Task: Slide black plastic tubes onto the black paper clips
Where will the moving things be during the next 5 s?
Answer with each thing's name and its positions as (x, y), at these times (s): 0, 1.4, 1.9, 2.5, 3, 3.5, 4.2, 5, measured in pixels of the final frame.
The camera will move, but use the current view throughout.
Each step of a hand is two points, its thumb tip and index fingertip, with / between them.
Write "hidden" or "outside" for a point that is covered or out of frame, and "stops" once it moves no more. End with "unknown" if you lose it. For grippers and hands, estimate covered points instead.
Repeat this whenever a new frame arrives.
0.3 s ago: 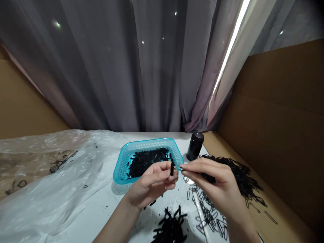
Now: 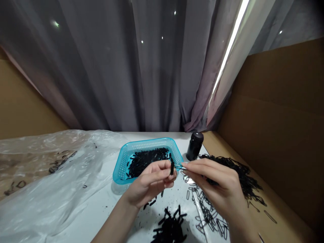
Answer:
black tweezers: (198, 175) (191, 183) (188, 189) (192, 190) (195, 190) (206, 176) (199, 179) (199, 176)
short black plastic tube: (172, 168) (174, 167) (162, 185) hidden hidden hidden hidden hidden
left hand: (172, 172)/(171, 178) (177, 170)/(174, 175) (158, 186)/(159, 192) (167, 206)/(171, 206) (178, 209)/(181, 211) (174, 167)/(173, 168) (174, 165)/(169, 166) (178, 163)/(173, 163)
right hand: (188, 173)/(181, 169) (183, 182)/(172, 180) (182, 189)/(180, 197) unknown

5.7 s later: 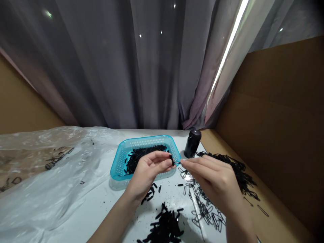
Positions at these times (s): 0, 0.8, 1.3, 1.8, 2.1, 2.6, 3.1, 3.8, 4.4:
black tweezers: (194, 169) (196, 168) (196, 170) (195, 174) (197, 170) (194, 169) (194, 171) (200, 178) (199, 182)
short black plastic tube: (172, 161) (171, 160) (172, 162) (170, 161) (168, 161) (171, 163) (172, 166) (175, 172) hidden
left hand: (175, 161)/(170, 156) (174, 160)/(172, 155) (175, 162)/(171, 157) (173, 162)/(170, 155) (170, 161)/(168, 155) (174, 164)/(170, 158) (174, 166)/(171, 161) (175, 172)/(176, 170) (178, 186)/(181, 185)
right hand: (190, 166)/(179, 165) (186, 164)/(179, 162) (187, 166)/(180, 166) (184, 171)/(176, 171) (189, 166)/(181, 163) (187, 166)/(179, 164) (189, 167)/(179, 166) (190, 176)/(182, 177) (192, 183)/(191, 186)

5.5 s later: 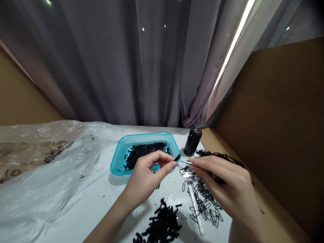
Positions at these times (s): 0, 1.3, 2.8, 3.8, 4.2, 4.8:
black tweezers: (204, 171) (201, 177) (213, 171) (199, 178) stops
short black plastic tube: (177, 158) (177, 159) (184, 189) (173, 166) stops
left hand: (175, 162)/(174, 163) (174, 163)/(172, 169) (180, 192)/(180, 192) (172, 167)/(172, 166) (173, 166)/(173, 165) (174, 167)/(176, 166)
right hand: (195, 168)/(188, 164) (194, 173)/(184, 173) (202, 170)/(196, 168) (194, 174)/(184, 170) (193, 172)/(183, 167) (196, 173)/(186, 169)

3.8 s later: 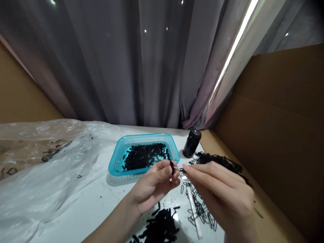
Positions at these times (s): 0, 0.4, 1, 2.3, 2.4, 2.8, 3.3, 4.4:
black tweezers: (198, 180) (198, 180) (199, 180) (195, 175) (195, 174) (204, 172) (199, 174) (191, 180)
short black plastic tube: (172, 167) (173, 167) (174, 168) (173, 171) (173, 171) (168, 162) (172, 162) (174, 162)
left hand: (171, 169)/(171, 167) (172, 168)/(172, 166) (174, 169)/(175, 168) (173, 170)/(170, 176) (173, 170)/(170, 175) (169, 161)/(168, 164) (173, 165)/(171, 160) (175, 166)/(174, 162)
right hand: (193, 176)/(183, 171) (192, 174)/(182, 169) (195, 176)/(185, 171) (186, 172)/(179, 172) (186, 171)/(179, 171) (193, 170)/(188, 167) (193, 170)/(184, 167) (186, 176)/(176, 173)

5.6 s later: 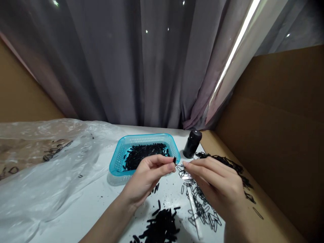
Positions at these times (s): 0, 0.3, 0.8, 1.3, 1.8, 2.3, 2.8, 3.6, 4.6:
black tweezers: (197, 175) (197, 174) (196, 172) (188, 176) (171, 172) (191, 161) (196, 171) (199, 171) (201, 170)
short black plastic tube: (174, 161) (174, 163) (176, 167) (176, 173) (167, 155) (174, 165) (176, 170) (177, 170) (166, 164)
left hand: (177, 166)/(172, 162) (176, 166)/(172, 163) (176, 170)/(175, 167) (175, 175)/(173, 175) (163, 157)/(165, 155) (161, 173)/(173, 169) (166, 181)/(178, 176) (169, 173)/(174, 174) (164, 161)/(161, 177)
right hand: (192, 170)/(183, 168) (190, 169)/(180, 168) (183, 172)/(179, 171) (179, 181)/(179, 174) (171, 162)/(170, 165) (188, 160)/(185, 155) (178, 171)/(177, 170) (181, 168)/(178, 172) (190, 165)/(184, 154)

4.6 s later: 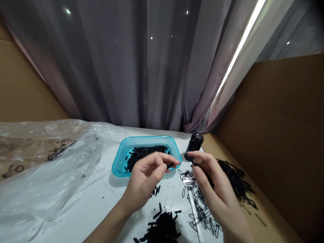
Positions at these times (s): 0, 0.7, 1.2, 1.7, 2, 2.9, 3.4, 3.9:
black tweezers: (204, 173) (200, 179) (199, 176) (217, 187) (210, 197) (222, 184) (216, 211) (210, 207)
short black plastic tube: (170, 165) (175, 163) (177, 168) (176, 167) (177, 172) (181, 186) (176, 181) (179, 184)
left hand: (168, 163)/(164, 178) (173, 165)/(177, 169) (175, 168)/(179, 174) (172, 170)/(178, 174) (174, 174)/(179, 179) (175, 187)/(182, 195) (174, 185)/(179, 190) (175, 188)/(181, 196)
right hand: (193, 167)/(187, 156) (191, 176)/(183, 168) (194, 171)/(184, 165) (201, 177)/(195, 172) (201, 187)/(191, 183) (212, 176)/(205, 170) (209, 199)/(196, 193) (210, 200)/(193, 195)

